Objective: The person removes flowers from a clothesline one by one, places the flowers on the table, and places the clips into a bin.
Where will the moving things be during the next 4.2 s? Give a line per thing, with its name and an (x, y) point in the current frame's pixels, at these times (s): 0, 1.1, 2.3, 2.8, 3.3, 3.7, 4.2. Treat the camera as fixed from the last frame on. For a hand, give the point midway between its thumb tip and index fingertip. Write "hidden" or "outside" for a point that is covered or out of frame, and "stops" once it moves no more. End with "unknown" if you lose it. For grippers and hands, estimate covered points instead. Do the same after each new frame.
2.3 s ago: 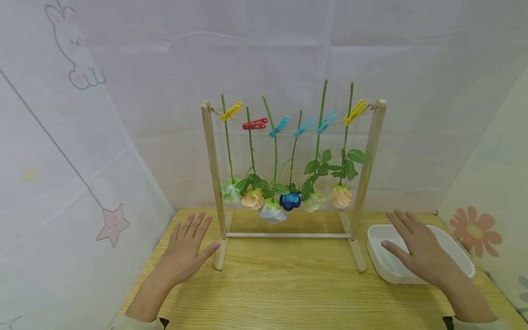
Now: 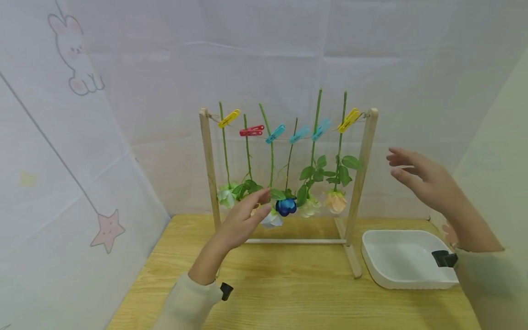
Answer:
left hand: (265, 197) (305, 166) (333, 143) (335, 145) (336, 147) stops
right hand: (383, 162) (378, 120) (349, 113) stops

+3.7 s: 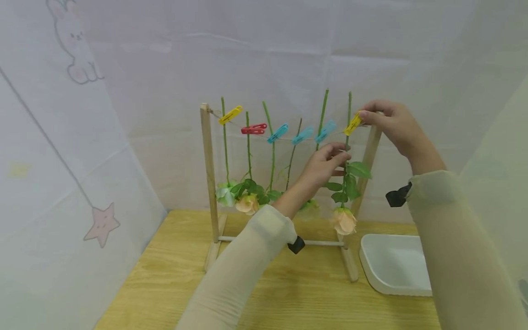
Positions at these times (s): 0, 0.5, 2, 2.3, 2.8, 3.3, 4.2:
peach rose with leafy stem: (345, 181) (345, 182) (334, 202) (330, 208) (316, 216) (305, 220) (274, 235)
yellow clothespin: (353, 125) (355, 123) (399, 113) (405, 125) (404, 145) (404, 171) (404, 217)
left hand: (342, 151) (342, 153) (339, 179) (335, 187) (325, 197) (318, 208) (304, 233)
right hand: (351, 116) (354, 115) (401, 111) (405, 125) (404, 147) (399, 174) (398, 221)

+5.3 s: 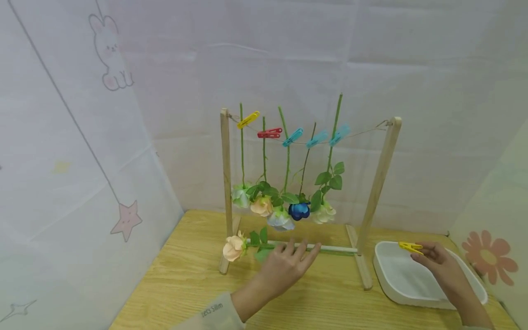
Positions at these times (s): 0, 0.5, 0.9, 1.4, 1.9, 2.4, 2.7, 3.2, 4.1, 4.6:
peach rose with leafy stem: (271, 247) (272, 258) (271, 264) (272, 264) (272, 263) (272, 265) (272, 265) (273, 266) (281, 272) (281, 272)
yellow clothespin: (411, 247) (410, 253) (404, 257) (399, 258) (397, 259) (394, 261) stops
left hand: (305, 250) (306, 260) (305, 267) (305, 267) (304, 269) (305, 273) (304, 275) (302, 274) (300, 244) (309, 226)
right hand: (407, 250) (406, 254) (399, 256) (394, 257) (392, 258) (389, 260) (388, 263) (391, 260) (398, 226) (402, 205)

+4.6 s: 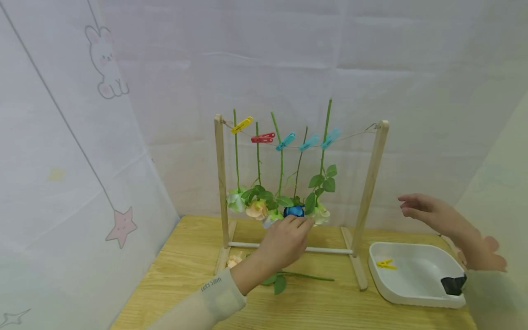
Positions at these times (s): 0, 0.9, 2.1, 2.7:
left hand: (304, 227) (306, 175) (318, 157) (321, 159)
right hand: (394, 205) (388, 163) (346, 135) (334, 134)

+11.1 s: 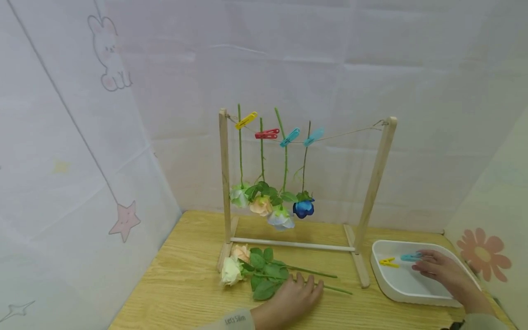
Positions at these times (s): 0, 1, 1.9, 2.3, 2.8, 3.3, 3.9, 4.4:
left hand: (311, 288) (310, 286) (306, 279) (300, 266) (290, 242) (294, 217) (296, 187) (295, 167)
right hand: (409, 259) (406, 262) (409, 262) (406, 249) (394, 228) (388, 209) (379, 184) (366, 162)

